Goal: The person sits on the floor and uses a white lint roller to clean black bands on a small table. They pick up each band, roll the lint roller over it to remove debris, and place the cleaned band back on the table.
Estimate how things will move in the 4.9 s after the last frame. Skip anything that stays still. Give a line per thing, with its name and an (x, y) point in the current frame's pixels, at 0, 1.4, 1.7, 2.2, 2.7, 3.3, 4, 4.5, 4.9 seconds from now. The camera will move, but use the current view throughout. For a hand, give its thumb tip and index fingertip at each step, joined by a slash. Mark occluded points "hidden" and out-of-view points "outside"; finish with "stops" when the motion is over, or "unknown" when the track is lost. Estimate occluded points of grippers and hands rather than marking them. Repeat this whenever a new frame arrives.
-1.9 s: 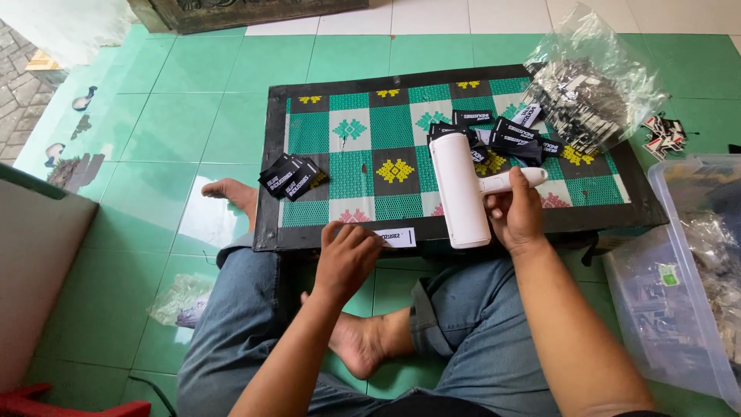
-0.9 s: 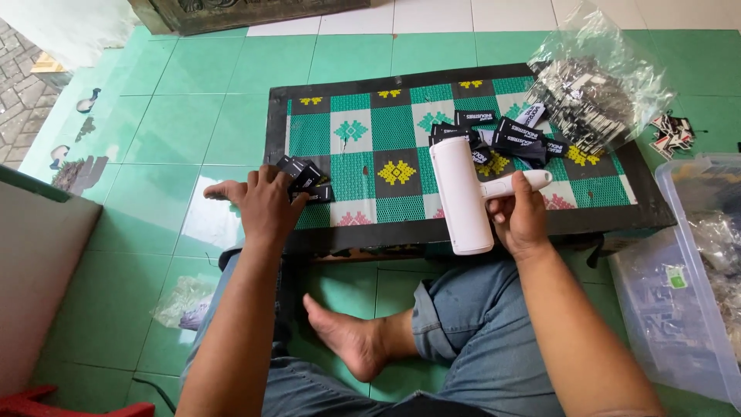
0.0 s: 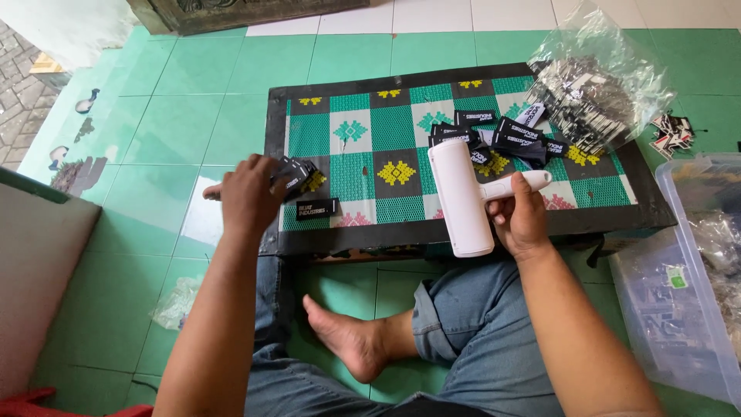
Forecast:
white lint roller: (467, 196) (465, 218) (470, 218) (465, 215) (463, 213) (460, 211) (451, 208) (410, 214) (429, 212)
black band with white back: hidden (453, 136) (455, 137) (433, 144) (371, 164) (389, 196) (386, 196) (371, 199) (376, 199)
left hand: (285, 179)/(278, 172) (440, 145)/(445, 132) (442, 151)/(445, 135) (427, 153)/(421, 148) (379, 193)/(375, 183) (386, 217)/(378, 197) (375, 215)/(373, 202) (366, 215)/(370, 204) (366, 214)/(369, 205)
right hand: (518, 173)/(499, 185) (502, 184)/(489, 200) (504, 181)/(489, 201) (506, 179)/(491, 199) (504, 179)/(489, 197) (502, 178)/(488, 194) (485, 173)/(479, 194) (430, 182)/(425, 211) (448, 175)/(444, 209)

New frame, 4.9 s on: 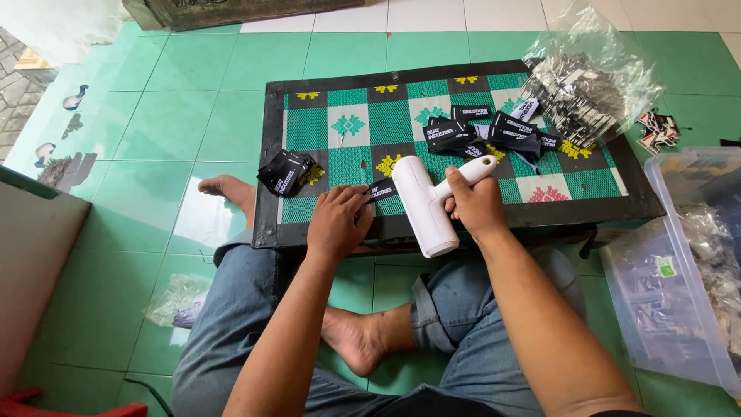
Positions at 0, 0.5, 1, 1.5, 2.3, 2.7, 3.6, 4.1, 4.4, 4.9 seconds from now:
white lint roller: (431, 203) (416, 206) (406, 206) (429, 203) (430, 201) (420, 205) (443, 194) (442, 192) (442, 195) (407, 210)
right hand: (449, 166)/(445, 200) (436, 176)/(433, 207) (427, 172)/(422, 205) (447, 169)/(444, 203) (452, 167)/(446, 203) (438, 171)/(435, 205) (477, 163)/(470, 179) (478, 161)/(469, 181) (475, 160)/(467, 183) (428, 180)/(423, 207)

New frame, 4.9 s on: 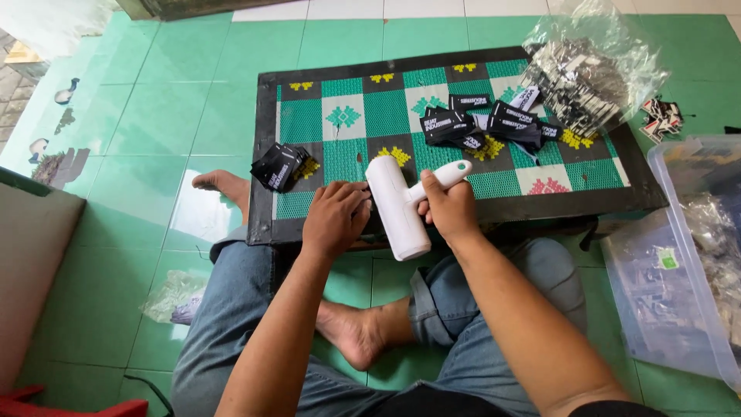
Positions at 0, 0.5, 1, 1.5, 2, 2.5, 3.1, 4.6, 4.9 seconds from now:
white lint roller: (404, 204) (418, 199) (432, 198) (423, 202) (413, 204) (413, 203) (416, 201) (450, 185) (432, 193)
black band with white back: (376, 183) (376, 185) (381, 185) (377, 186) (372, 189) (372, 188) (375, 188) (381, 202) (385, 189)
left hand: (368, 203)/(368, 197) (368, 204)/(370, 198) (367, 202)/(368, 199) (368, 202)/(369, 196) (368, 201)/(368, 199) (369, 203)/(370, 198) (369, 202)/(368, 198) (368, 213)/(366, 210) (379, 217)/(376, 197)
right hand: (426, 172)/(420, 201) (446, 166)/(438, 195) (452, 164)/(448, 198) (444, 169)/(441, 201) (432, 171)/(427, 203) (433, 171)/(429, 203) (436, 166)/(432, 201) (486, 153)/(477, 174) (468, 162)/(457, 186)

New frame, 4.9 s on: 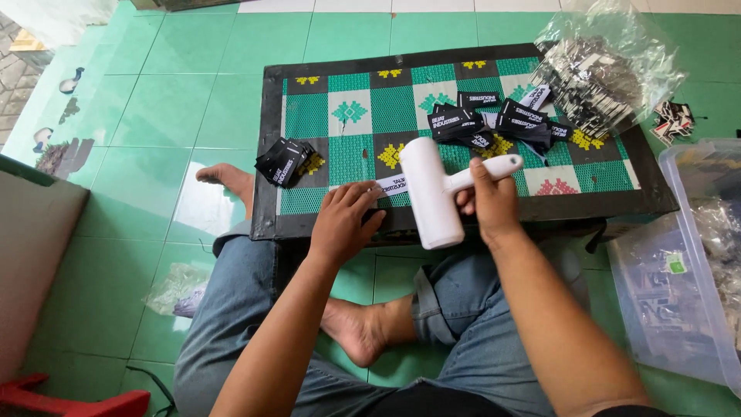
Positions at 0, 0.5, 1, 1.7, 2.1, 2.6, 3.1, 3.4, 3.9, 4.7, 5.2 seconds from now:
white lint roller: (438, 190) (437, 200) (424, 206) (432, 204) (415, 210) (460, 184) (457, 189) (456, 189) (457, 190) (455, 191) (411, 203)
black band with white back: (390, 185) (385, 184) (378, 187) (383, 186) (371, 186) (364, 179) (367, 191) (368, 192) (375, 186) (383, 178) (370, 181)
left hand: (384, 213)/(380, 193) (378, 207)/(377, 195) (375, 205)/(375, 194) (374, 205)/(376, 194) (372, 206)/(375, 194) (378, 211)/(373, 184) (386, 213)/(370, 192) (386, 212)/(364, 181) (389, 215)/(370, 190) (388, 214)/(377, 188) (364, 208)/(371, 191)
right hand: (476, 160)/(464, 184) (461, 166)/(454, 199) (448, 175)/(441, 204) (458, 173)/(452, 203) (440, 177)/(432, 206) (501, 156)/(489, 178) (496, 159)/(484, 180) (496, 160)/(483, 181) (495, 160)/(481, 183) (494, 159)/(483, 181) (433, 173)/(428, 201)

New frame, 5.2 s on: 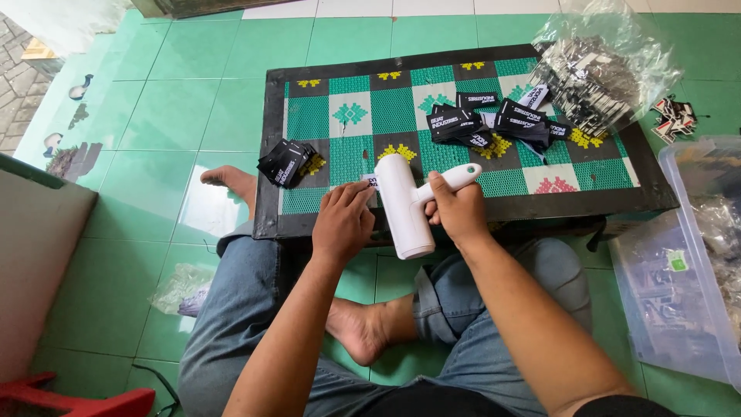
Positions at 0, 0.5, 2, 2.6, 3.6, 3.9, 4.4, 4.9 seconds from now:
white lint roller: (411, 203) (415, 194) (450, 180) (450, 183) (437, 200) (415, 207) (456, 182) (453, 183)
black band with white back: (370, 182) (376, 181) (373, 187) (390, 190) (385, 188) (373, 191) (388, 210) (286, 158)
left hand: (365, 208)/(372, 192) (366, 207)/(372, 192) (369, 200)/(370, 188) (386, 220)/(379, 196) (392, 224)/(380, 200) (392, 225)/(380, 201) (385, 237)/(381, 219) (288, 174)/(266, 156)
right hand: (432, 173)/(428, 201) (443, 164)/(434, 190) (494, 155)/(485, 171) (494, 158)/(486, 171) (458, 164)/(456, 191) (437, 171)/(437, 197) (496, 149)/(485, 171) (497, 151)/(485, 172)

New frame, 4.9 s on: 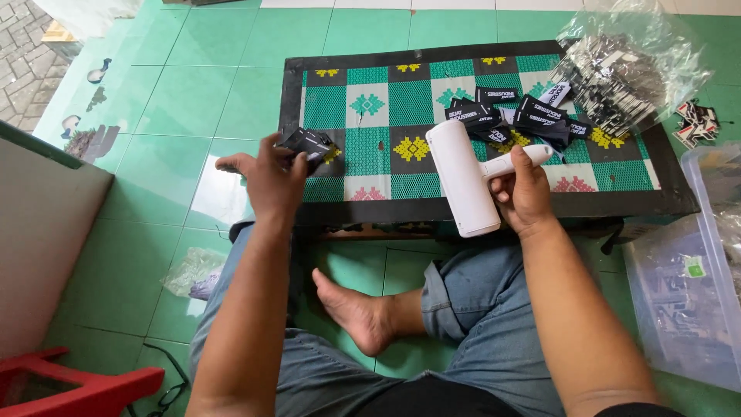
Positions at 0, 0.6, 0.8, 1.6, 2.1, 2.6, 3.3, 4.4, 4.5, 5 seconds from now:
white lint roller: (469, 176) (473, 180) (473, 181) (471, 182) (479, 181) (477, 182) (475, 182) (447, 181) (444, 180) (448, 187)
black band with white back: hidden hidden hidden hidden hidden (442, 121) (449, 115) (405, 170) stops
left hand: (304, 160)/(284, 141) (319, 167)/(298, 135) (312, 155)/(300, 141) (313, 159)/(305, 131) (430, 124)/(423, 102) (447, 122)/(446, 119) (437, 123)/(436, 120) (400, 188)/(399, 174) stops
right hand: (516, 145)/(503, 166) (523, 150)/(503, 169) (524, 150)/(506, 167) (522, 150)/(502, 167) (532, 152)/(510, 168) (527, 149)/(506, 168) (526, 150)/(505, 168) (479, 146)/(470, 170) (472, 146)/(464, 171) (470, 153)/(464, 185)

